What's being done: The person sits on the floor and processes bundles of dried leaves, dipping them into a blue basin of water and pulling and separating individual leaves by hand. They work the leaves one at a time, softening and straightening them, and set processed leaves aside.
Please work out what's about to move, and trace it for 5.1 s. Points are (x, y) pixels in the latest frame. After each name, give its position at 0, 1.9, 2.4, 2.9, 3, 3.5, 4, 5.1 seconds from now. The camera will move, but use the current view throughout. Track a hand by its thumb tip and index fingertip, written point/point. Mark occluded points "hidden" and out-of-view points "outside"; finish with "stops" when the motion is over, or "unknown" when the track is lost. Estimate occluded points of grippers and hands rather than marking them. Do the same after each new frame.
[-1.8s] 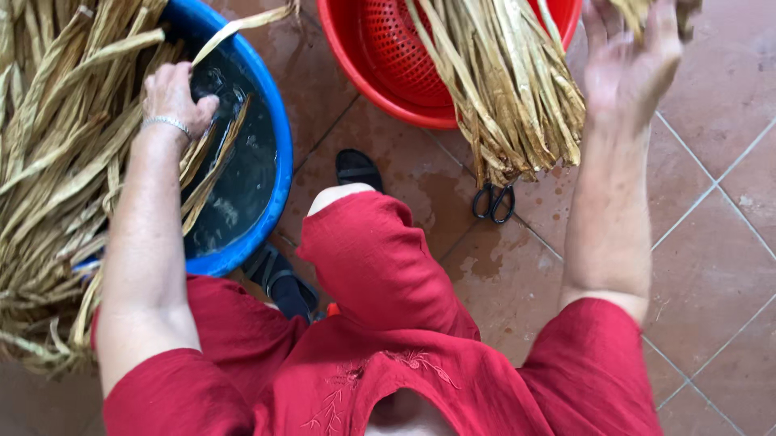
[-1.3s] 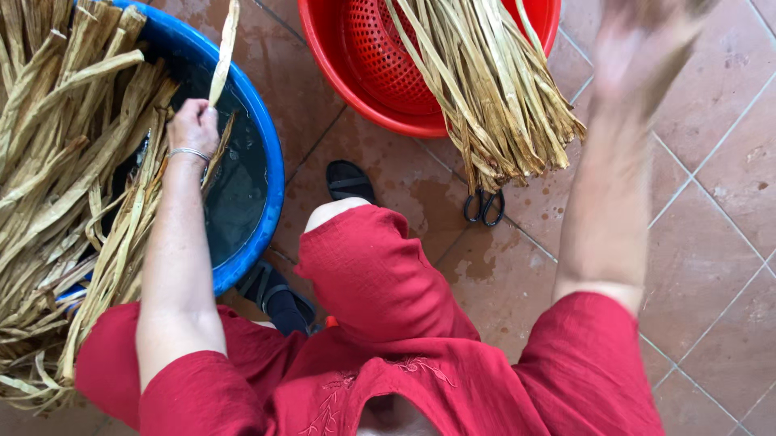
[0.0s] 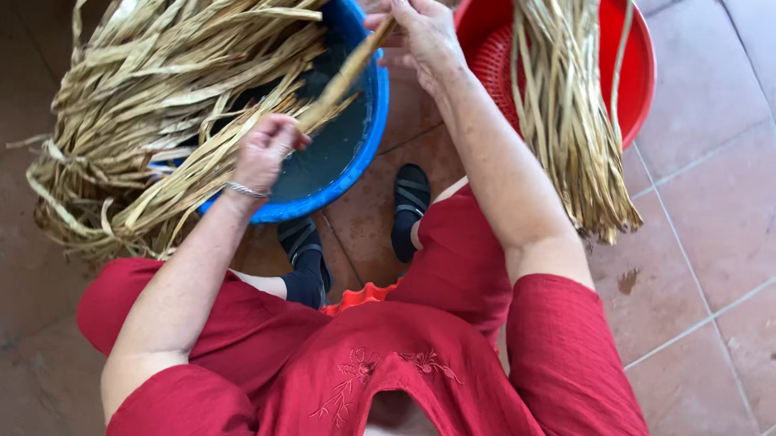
bunch of long tan leaf strips: (327, 97) (395, 92) (396, 98) (346, 100) (338, 100) (346, 116) (350, 119) (374, 5)
long dried leaf: hidden (238, 109) (238, 109) (238, 109) (238, 109) (246, 82) (228, 59) (287, 2)
left hand: (293, 127)/(298, 125) (316, 155)/(309, 159) (235, 185)/(233, 187) (248, 193)/(250, 181) (273, 170)/(277, 164) (293, 116)/(294, 116) (309, 119)/(312, 112) (353, 37)/(357, 43)

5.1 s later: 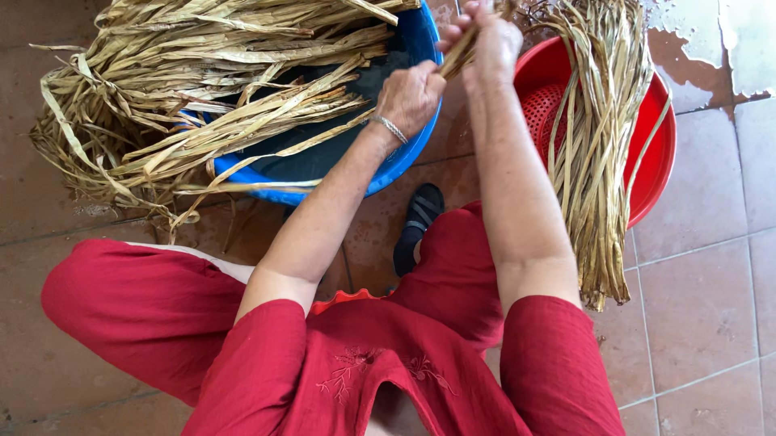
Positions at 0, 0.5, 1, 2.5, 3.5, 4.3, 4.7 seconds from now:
bunch of long tan leaf strips: (461, 51) (459, 76) (470, 93) hidden (411, 82) (474, 77) (488, 98)
long dried leaf: (449, 63) (438, 80) (442, 98) hidden hidden hidden hidden
long dried leaf: hidden hidden hidden (335, 137) (393, 57) (457, 99) (449, 125)
left hand: (435, 73)/(434, 78) (419, 120)/(416, 125) (377, 149)/(372, 152) (312, 147)/(307, 148) (389, 41)/(400, 48) (428, 122)/(424, 139) (355, 158)/(355, 161)

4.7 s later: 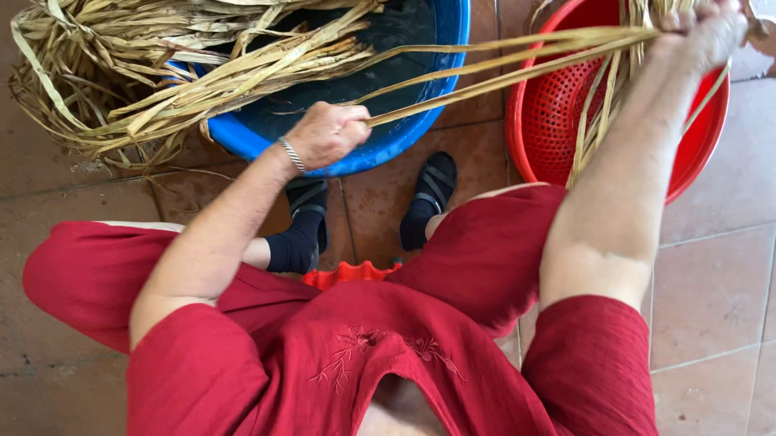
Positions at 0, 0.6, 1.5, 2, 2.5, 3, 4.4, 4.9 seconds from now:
bunch of long tan leaf strips: (521, 61) (479, 51) (441, 83) (444, 63) (423, 65) (437, 51) (496, 67) (511, 71)
long dried leaf: (473, 91) (401, 92) hidden hidden hidden hidden hidden hidden
long dried leaf: hidden hidden (359, 43) (403, 52) hidden hidden (440, 106) (441, 114)
left hand: (364, 128)/(363, 131) (300, 116)/(303, 108) (332, 52)/(336, 47) (363, 95)/(372, 87) (406, 5)/(412, 20) outside/(435, 5) (379, 138)/(369, 139) (304, 154)/(295, 155)
right hand: outside outside (429, 10)/(432, 25) outside outside outside unknown

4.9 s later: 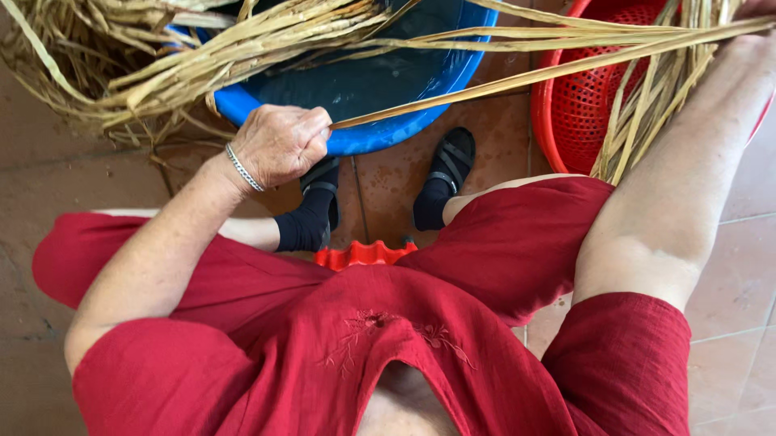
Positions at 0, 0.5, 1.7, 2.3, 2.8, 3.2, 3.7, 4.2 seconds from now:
bunch of long tan leaf strips: (558, 46) (530, 25) (458, 36) outside (547, 10) (558, 22) (561, 15) (524, 9)
long dried leaf: (473, 93) (427, 72) hidden hidden hidden hidden hidden hidden
long dried leaf: hidden hidden (416, 12) outside (485, 56) (459, 67) (436, 61) (422, 69)
left hand: (321, 135)/(312, 135) (289, 90)/(289, 83) (399, 20)/(410, 21) outside/(474, 24) (435, 96)/(430, 121) (377, 104)/(370, 128) (317, 100)/(316, 119) (314, 86)/(313, 84)

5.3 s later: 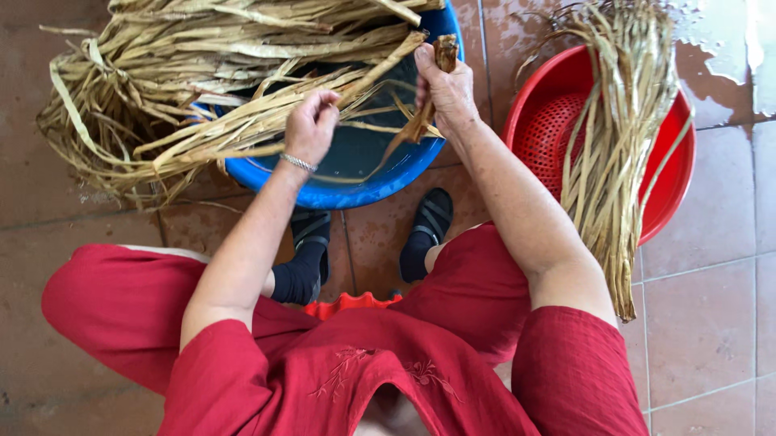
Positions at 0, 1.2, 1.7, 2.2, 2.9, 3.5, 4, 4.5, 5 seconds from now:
bunch of long tan leaf strips: (418, 121) (498, 73) (521, 107) (525, 114) (510, 119) (430, 117) (449, 123) (449, 114) (445, 107)
long dried leaf: (370, 76) (495, 64) (455, 138) (443, 146) (405, 143) hidden hidden hidden hidden
long dried leaf: hidden hidden hidden hidden hidden hidden hidden (400, 80) (458, 27)
left hand: (335, 109)/(337, 102) (471, 84)/(471, 86) (427, 155)/(423, 160) (385, 173)/(380, 175) (311, 165)/(309, 164) (314, 124)/(315, 119) (313, 116)/(313, 106) (368, 104)/(372, 102) (441, 52)/(447, 59)
right hand: (416, 55)/(418, 58) (535, 11)/(537, 18) (641, 31)/(633, 38) (652, 53)/(661, 56) unknown

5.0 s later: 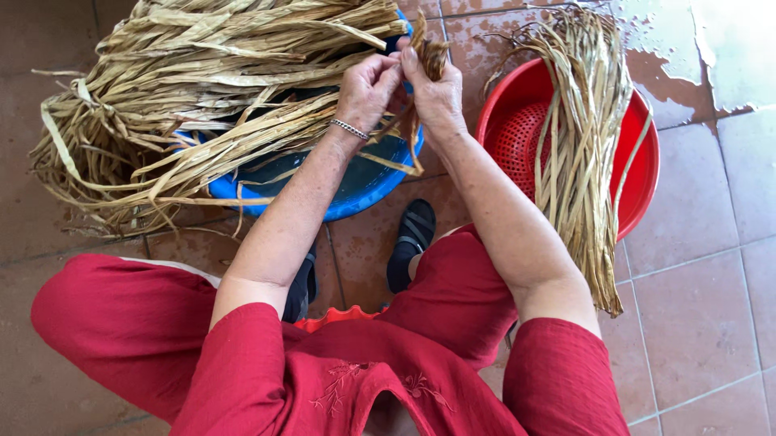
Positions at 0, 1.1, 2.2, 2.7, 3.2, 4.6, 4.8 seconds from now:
bunch of long tan leaf strips: (410, 115) (425, 108) (459, 102) (490, 121) (477, 127) (421, 118) (413, 110)
long dried leaf: (412, 42) (414, 53) (438, 126) (434, 164) (395, 157) hidden hidden
long dried leaf: hidden hidden hidden hidden hidden (375, 76) (393, 98)
left hand: (401, 66)/(408, 72) (402, 66)/(407, 74) (406, 145)/(402, 163) (355, 186)/(351, 193) (304, 181)/(303, 185) (342, 121)/(343, 101) (374, 126)/(375, 108)

